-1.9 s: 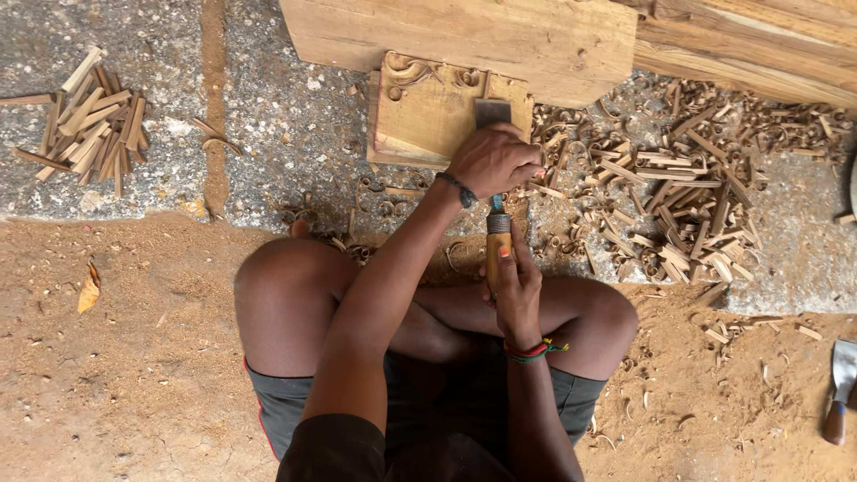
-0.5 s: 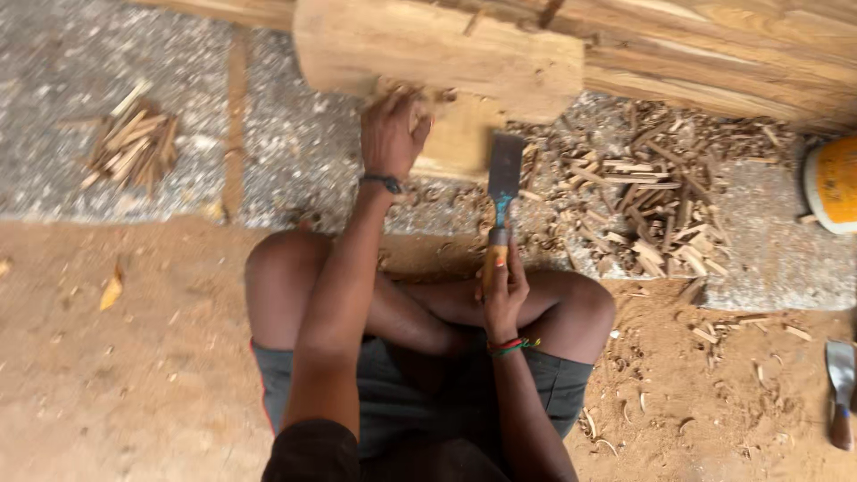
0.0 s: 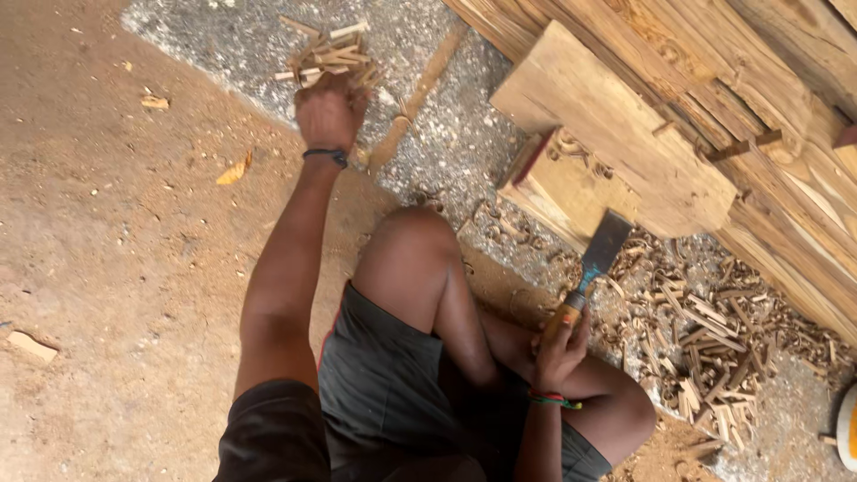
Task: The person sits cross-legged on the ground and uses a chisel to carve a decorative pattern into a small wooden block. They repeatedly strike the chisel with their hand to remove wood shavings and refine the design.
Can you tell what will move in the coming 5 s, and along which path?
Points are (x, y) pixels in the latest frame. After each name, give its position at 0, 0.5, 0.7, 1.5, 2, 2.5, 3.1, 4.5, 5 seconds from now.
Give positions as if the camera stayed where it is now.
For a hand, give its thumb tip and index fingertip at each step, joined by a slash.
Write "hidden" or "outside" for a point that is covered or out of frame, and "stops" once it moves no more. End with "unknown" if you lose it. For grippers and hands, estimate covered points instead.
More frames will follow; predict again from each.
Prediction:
wide chisel with wooden handle: (585, 280) (583, 272) (580, 267) (560, 251) (556, 249) (576, 254) (583, 246) (618, 259) (613, 258)
thin brown wooden stick: hidden hidden hidden hidden (762, 315) (762, 301) (817, 311) (633, 177) (633, 160)
left hand: (355, 82)/(348, 79) (325, 74)/(290, 34) (360, 39)/outside (680, 276)/(693, 262) (716, 296)/(735, 310) (720, 297)/(725, 303) (744, 312)/(748, 320) (596, 196)/(624, 158) (604, 188)/(615, 145)
right hand: (571, 316)/(586, 301) (565, 306)/(558, 299) (559, 304)/(553, 296) (538, 302)/(563, 286) (520, 308)/(527, 301) (541, 313)/(549, 304) (552, 300)/(566, 291) (586, 292)/(581, 293) (583, 295)/(592, 287)

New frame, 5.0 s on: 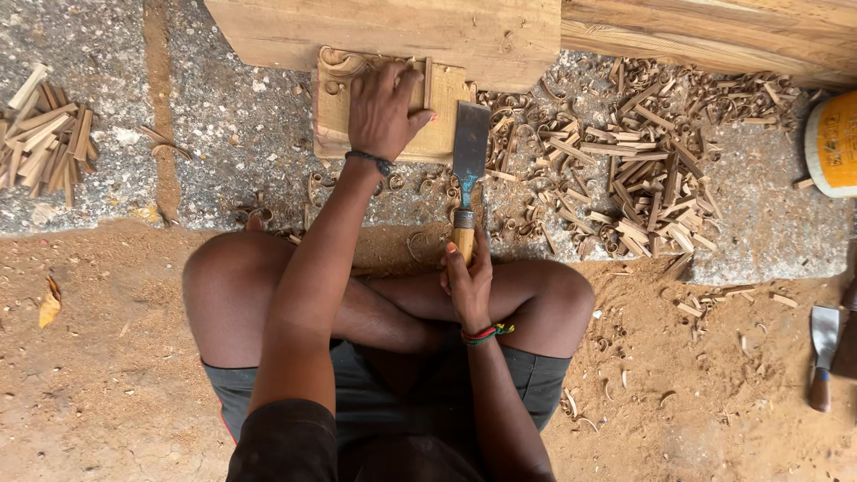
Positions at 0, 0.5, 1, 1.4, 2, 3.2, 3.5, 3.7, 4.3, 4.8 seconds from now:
wide chisel with wooden handle: (466, 191) (468, 208) (457, 206) (458, 207) (455, 200) (450, 160) (507, 152) (569, 179) (523, 195) (513, 195)
left hand: (434, 118)/(414, 70) (504, 193)/(509, 138) (506, 222)/(489, 200) (507, 221)/(508, 187) (507, 217)/(521, 168) (503, 167)/(514, 113) (496, 166)/(501, 124) (459, 138)/(453, 99) (418, 104)/(398, 77) (428, 89)/(410, 84)
right hand: (453, 245)/(464, 228) (466, 254)/(482, 227) (470, 251)/(474, 228) (472, 252)/(474, 228) (465, 249)/(468, 225) (460, 197)/(463, 174) (514, 200)/(515, 171) (562, 230)/(569, 203) (525, 239)/(532, 217) (514, 239)/(522, 218)

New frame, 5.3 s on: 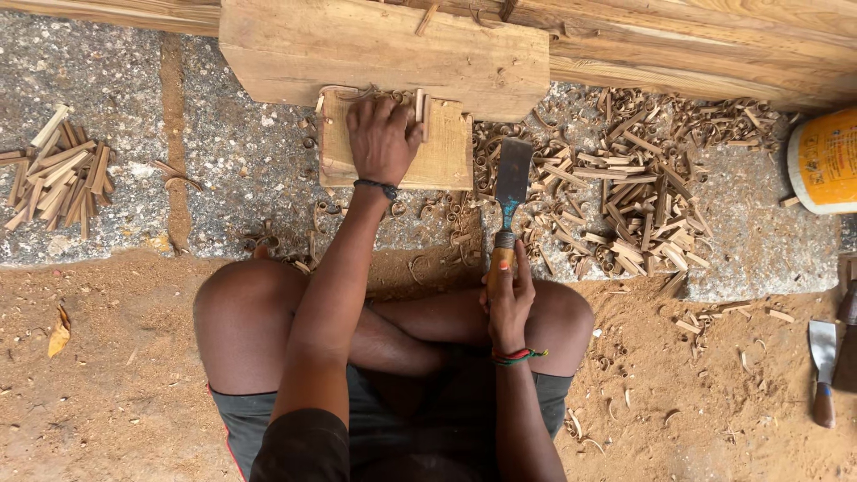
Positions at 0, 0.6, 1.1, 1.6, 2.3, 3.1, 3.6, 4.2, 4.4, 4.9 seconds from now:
wide chisel with wooden handle: (508, 218) (500, 217) (495, 216) (491, 218) (481, 224) (455, 226) (449, 223) (443, 204) (445, 188) (443, 174)
thin brown wooden stick: (426, 118) (429, 118) (426, 110) (422, 117) (421, 111) (419, 102) stops
pale split wood strip: (419, 106) (386, 103) (381, 98) stops
left hand: (421, 127)/(405, 113) (381, 110)/(365, 107) (441, 147)/(433, 122) (434, 145)/(427, 100) (481, 173)/(469, 114) (511, 221)/(484, 219) (502, 207)/(470, 212) (499, 189)/(466, 194) (500, 176)/(466, 178) (501, 171)/(470, 169)
right hand: (504, 261)/(517, 240) (499, 262)/(512, 240) (495, 262)/(507, 240) (492, 262)/(503, 242) (488, 275)/(496, 249) (473, 272)/(471, 248) (459, 268)/(464, 245) (448, 247)/(455, 225) (446, 227)/(455, 205) (452, 217)/(453, 194)

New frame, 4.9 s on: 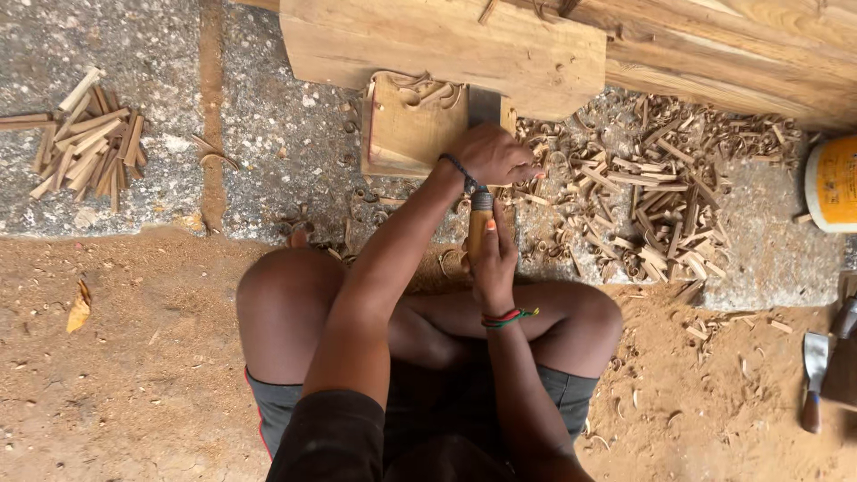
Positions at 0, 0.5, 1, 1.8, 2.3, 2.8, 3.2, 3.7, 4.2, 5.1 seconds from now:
wide chisel with wooden handle: (482, 179) (511, 214) (502, 224) (503, 223) (497, 223) (491, 221) (489, 212) (490, 193) (489, 178) (534, 224)
left hand: (539, 182)/(506, 176) (564, 218)/(536, 213) (554, 221)/(533, 219) (555, 225)/(534, 220) (551, 224)/(532, 218) (543, 213)/(513, 217) (539, 207)/(509, 209) (541, 186)/(512, 189) (544, 177)/(514, 175) (485, 150)/(477, 125)
right hand: (491, 225)/(491, 200) (525, 261)/(522, 236) (516, 268)/(516, 243) (517, 272)/(516, 248) (515, 270)/(513, 247) (504, 265)/(505, 241) (500, 256)/(502, 234) (500, 233)/(502, 212) (500, 221)/(499, 199) (542, 268)/(544, 245)

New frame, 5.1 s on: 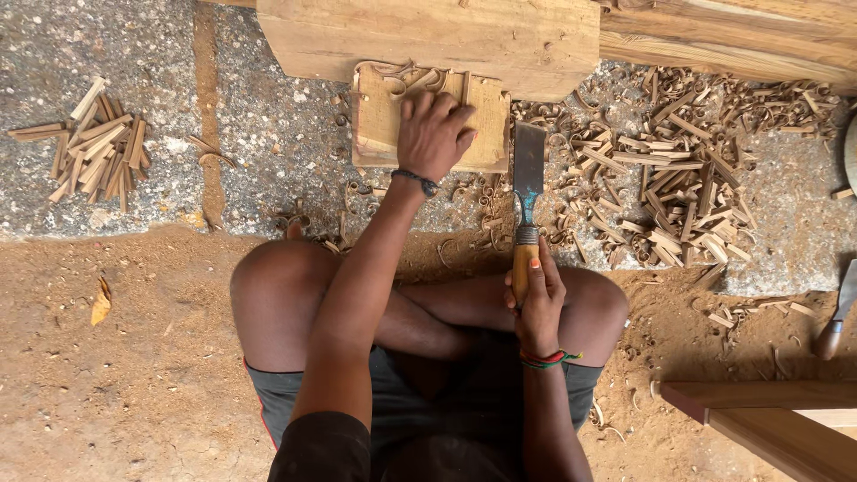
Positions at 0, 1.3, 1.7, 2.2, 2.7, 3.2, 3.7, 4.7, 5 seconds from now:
wide chisel with wooden handle: (528, 212) (491, 207) (490, 179) (491, 164) (526, 186) (521, 199) (529, 206) (495, 211) (496, 205)
thin brown wooden stick: (465, 94) (473, 85) (473, 85) (473, 85) (473, 85) (477, 86) (472, 87) (481, 87) (481, 87)
left hand: (477, 134)/(468, 109) (541, 193)/(518, 189) (541, 165)/(507, 162) (542, 151)/(512, 153) (499, 139)/(499, 106) (483, 125)/(479, 104) (473, 123)/(475, 81) (546, 210)/(512, 200) (544, 195)/(513, 193)
right hand: (535, 258)/(538, 234) (504, 253)/(507, 229) (498, 223)/(503, 198) (495, 211)/(501, 187) (532, 232)/(532, 205) (531, 246)/(530, 222) (535, 254)/(539, 230) (513, 257)/(514, 234) (511, 252)/(512, 229)

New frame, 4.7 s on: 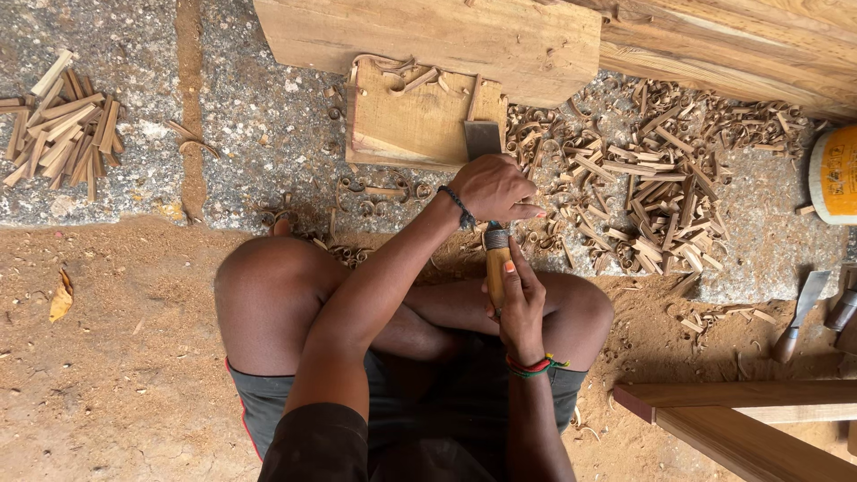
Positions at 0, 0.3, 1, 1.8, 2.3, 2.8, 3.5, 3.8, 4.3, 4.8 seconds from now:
wide chisel with wooden handle: (491, 216) (492, 210) (489, 182) (526, 195) (516, 207) (520, 207) (499, 215) stops
left hand: (542, 215)/(508, 205) (540, 200)/(509, 197) (534, 174)/(507, 173) (496, 138)/(493, 108) (482, 129)/(478, 104) (473, 123)/(477, 77) (548, 215)/(525, 204) (549, 212)/(523, 203) (549, 213)/(513, 205) (547, 197)/(513, 198)
right hand: (509, 263)/(509, 239) (508, 258)/(507, 234) (497, 224)/(499, 200) (529, 240)/(534, 215) (524, 252)/(523, 228) (530, 251)/(528, 227) (516, 262)/(515, 239) stops

